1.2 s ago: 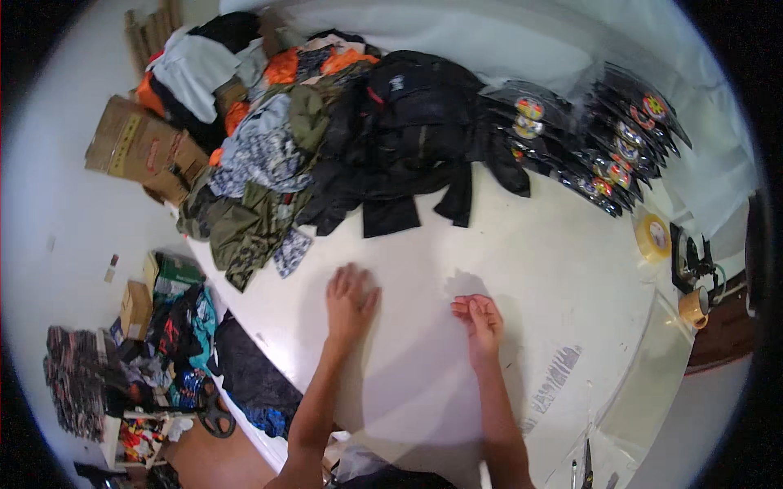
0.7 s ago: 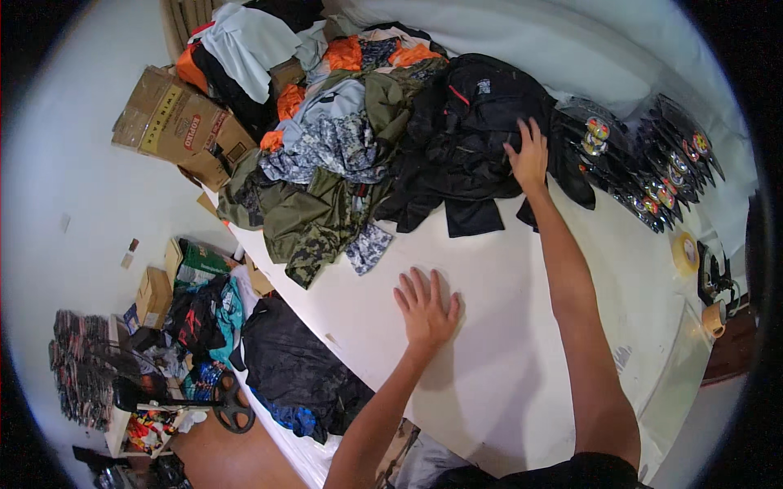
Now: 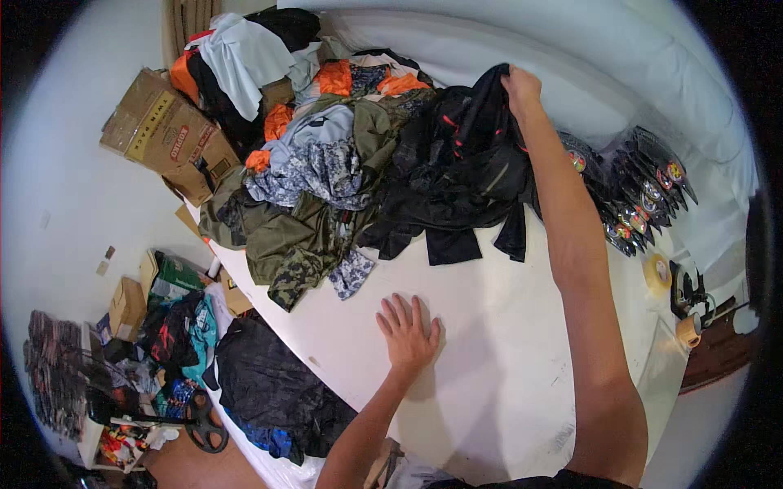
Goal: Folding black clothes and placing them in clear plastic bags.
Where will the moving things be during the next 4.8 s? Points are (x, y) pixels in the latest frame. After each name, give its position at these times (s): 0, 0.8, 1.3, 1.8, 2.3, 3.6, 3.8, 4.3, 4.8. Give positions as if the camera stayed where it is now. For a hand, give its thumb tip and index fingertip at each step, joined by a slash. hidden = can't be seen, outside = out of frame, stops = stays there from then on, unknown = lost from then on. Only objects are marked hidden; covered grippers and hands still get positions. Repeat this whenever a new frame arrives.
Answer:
black long-sleeve shirt with red trim: (480, 147) (544, 105) (721, 275) (622, 326) (441, 325) (498, 378) (504, 378) stops
left hand: (436, 321)/(414, 297) (445, 316)/(410, 283) (524, 382)/(517, 357) (420, 307)/(438, 288) (369, 346)/(360, 318) (377, 355)/(390, 342) (401, 358)/(409, 341) (421, 370)/(425, 351) (432, 377)/(440, 352)

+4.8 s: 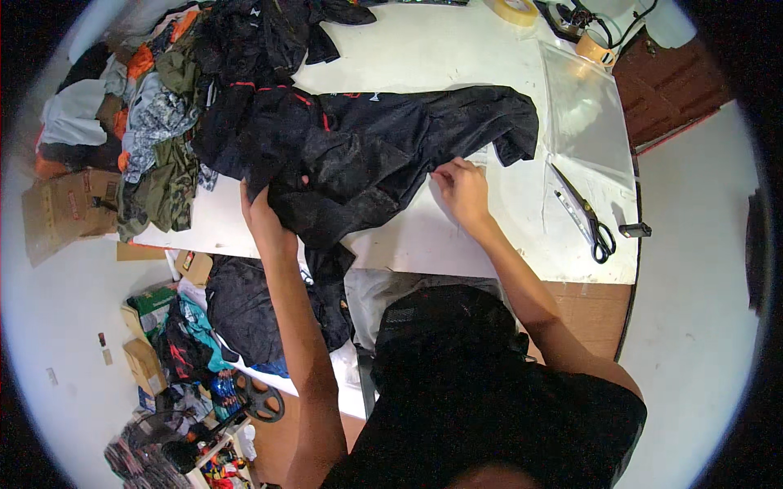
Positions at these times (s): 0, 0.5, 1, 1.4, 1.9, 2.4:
black long-sleeve shirt with red trim: (345, 147) (345, 146) (348, 151) (354, 152) (337, 134) (308, 99)
left hand: (266, 182)/(263, 160) (281, 172)/(271, 153) (283, 175)/(270, 154) (287, 174)/(274, 153) (473, 234)/(461, 210) (452, 153)/(444, 131)
right hand: (438, 176)/(441, 174) (442, 176)/(447, 173) (449, 171)/(451, 171) (460, 151)/(452, 158) (433, 59)/(435, 48) (356, 61)/(349, 29)

